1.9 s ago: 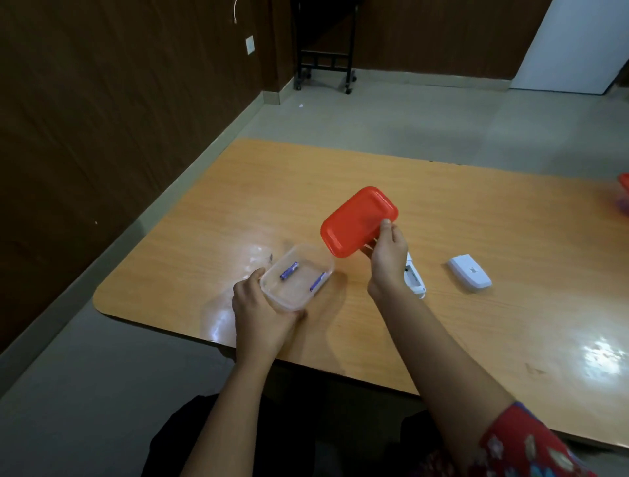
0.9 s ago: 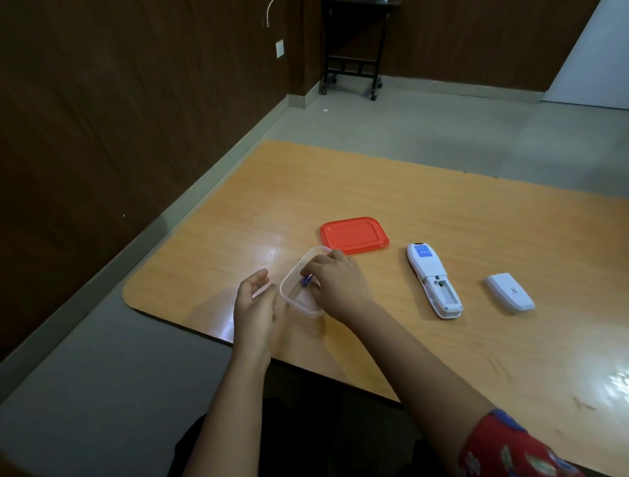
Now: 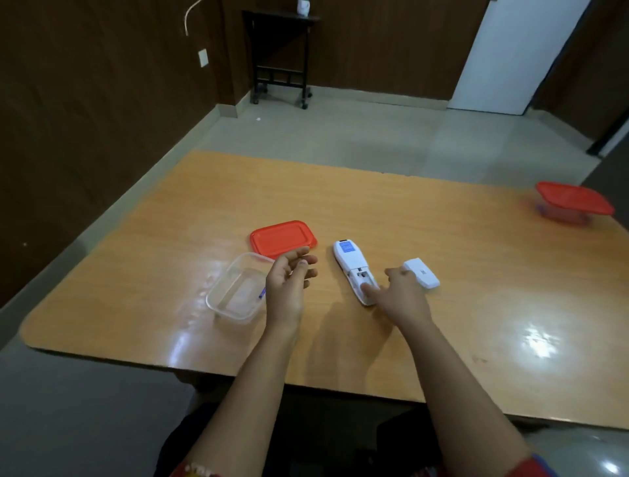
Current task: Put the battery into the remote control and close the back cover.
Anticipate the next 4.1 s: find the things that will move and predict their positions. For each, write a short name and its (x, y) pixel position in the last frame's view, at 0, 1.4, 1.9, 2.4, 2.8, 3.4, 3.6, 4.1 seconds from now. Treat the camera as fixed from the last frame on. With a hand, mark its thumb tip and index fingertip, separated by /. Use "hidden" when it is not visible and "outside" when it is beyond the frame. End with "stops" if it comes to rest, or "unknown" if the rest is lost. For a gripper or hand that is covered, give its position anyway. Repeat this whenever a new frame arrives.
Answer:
blue battery: hidden (365, 260) (327, 278) (312, 284) (296, 284) (213, 268) stops
white remote control: (356, 271) (305, 252) (317, 253) (316, 257) (298, 257) (201, 249) (193, 247) (194, 246)
left hand: (303, 264)/(310, 250) (291, 245)/(319, 237) (300, 248)/(334, 247) (299, 250)/(326, 251) (281, 251)/(315, 251) (181, 249)/(210, 233) (173, 246)/(201, 232) (176, 243)/(201, 228)
right hand: (363, 284)/(385, 277) (365, 259)/(354, 253) (327, 272)/(335, 263) (349, 287)/(313, 261) (338, 311)/(301, 266) (277, 273)/(271, 266) (254, 283)/(255, 269) (248, 291)/(254, 268)

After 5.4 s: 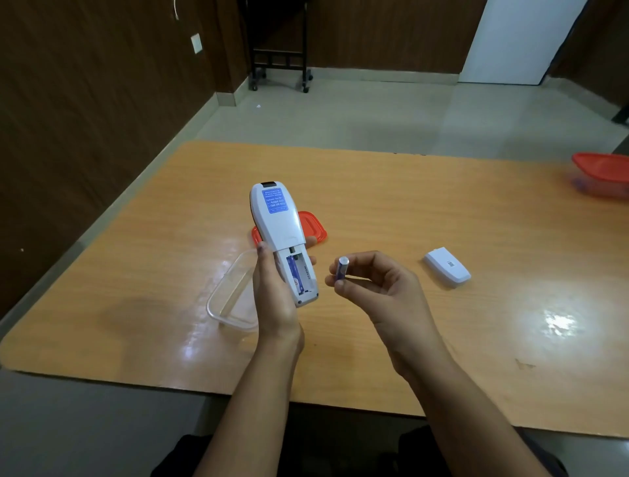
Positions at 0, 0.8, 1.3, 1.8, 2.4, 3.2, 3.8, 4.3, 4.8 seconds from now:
blue battery: (296, 274) (314, 278) (308, 284) (316, 285) (324, 279) hidden hidden hidden hidden
blue battery: (341, 269) (327, 282) (316, 282) (325, 284) (332, 277) hidden hidden hidden hidden
white remote control: (284, 243) (307, 255) (307, 259) (312, 261) (314, 254) (321, 246) (322, 246) (317, 248) (318, 249)
white battery cover: (448, 267) (448, 267) (448, 267) (448, 267) (446, 267) (347, 273) (345, 273) (336, 270) (338, 271)
left hand: (262, 238)/(309, 229) (291, 251)/(323, 240) (291, 252)/(324, 247) (295, 251)/(327, 243) (304, 246)/(326, 231) (294, 239)/(341, 237) (309, 238)/(348, 238) (326, 251)/(327, 227) (330, 253)/(327, 232)
right hand: (335, 282)/(336, 264) (318, 291)/(322, 279) (312, 295)/(327, 275) (345, 267)/(344, 273) (432, 267)/(456, 247) (332, 288)/(338, 251) (333, 293)/(335, 253) (347, 279)/(344, 272) (344, 281)/(343, 269)

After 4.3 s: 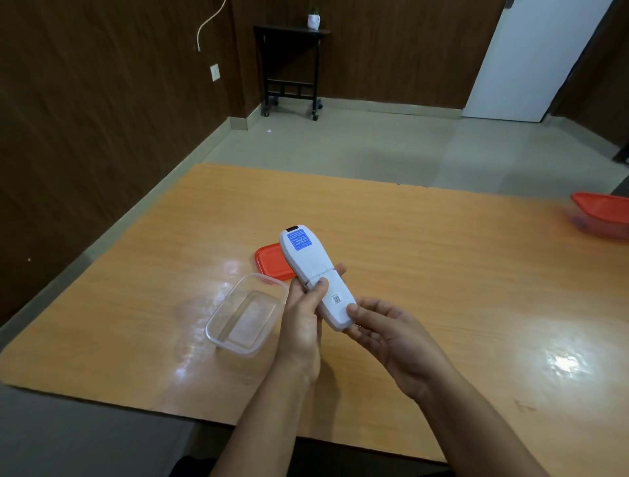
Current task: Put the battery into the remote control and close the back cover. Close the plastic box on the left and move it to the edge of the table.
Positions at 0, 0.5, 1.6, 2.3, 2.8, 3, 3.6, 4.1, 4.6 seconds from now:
red plastic lid: (273, 262) (273, 262) (273, 262) (273, 262) (252, 263) (241, 234) (256, 325) (255, 322) (261, 319)
clear plastic box: (247, 315) (247, 315) (247, 315) (247, 315) (247, 315) (247, 315) (247, 315) (264, 341) (267, 344)
white remote control: (317, 276) (318, 277) (350, 297) (355, 301) (367, 316) stops
left hand: (326, 281)/(328, 256) (330, 282)/(328, 261) (371, 291)/(359, 284) (252, 271)/(248, 254) (201, 265)/(205, 254) (204, 266)/(208, 255) (230, 297)/(238, 299) (238, 296)/(240, 294) (245, 294)/(248, 268)
right hand: (345, 310)/(343, 303) (343, 312)/(342, 299) (347, 338)/(358, 301) (341, 296)/(363, 269) (284, 283)/(268, 239) (277, 262)/(273, 212) (303, 317)/(289, 310) (290, 307)/(297, 281) (292, 303)/(303, 268)

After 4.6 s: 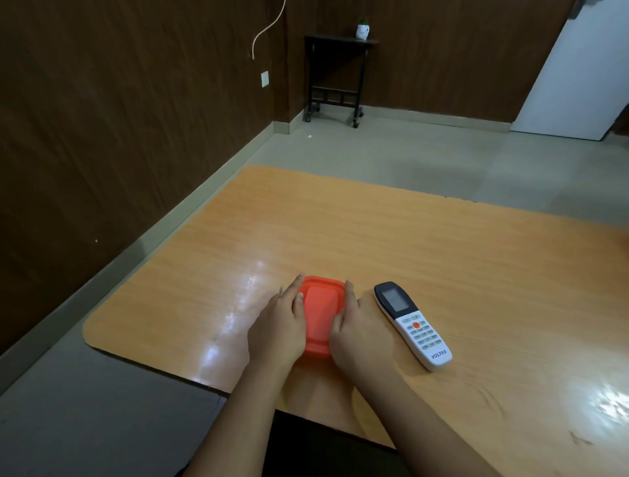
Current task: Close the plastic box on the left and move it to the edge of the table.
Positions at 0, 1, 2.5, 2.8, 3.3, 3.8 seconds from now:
red plastic lid: (319, 315) (260, 292) (154, 285) stops
clear plastic box: (317, 339) (260, 309) (151, 302) stops
white remote control: (413, 325) (413, 325) (413, 325) (411, 323) (446, 290) (442, 281)
left hand: (298, 290)/(300, 266) (282, 322)/(242, 270) (291, 305)/(286, 274) (376, 339)/(372, 308) stops
right hand: (341, 304)/(353, 271) (362, 367)/(363, 337) (363, 371)/(363, 348) (428, 355)/(447, 323) (439, 302)/(468, 302) (431, 290)/(460, 293)

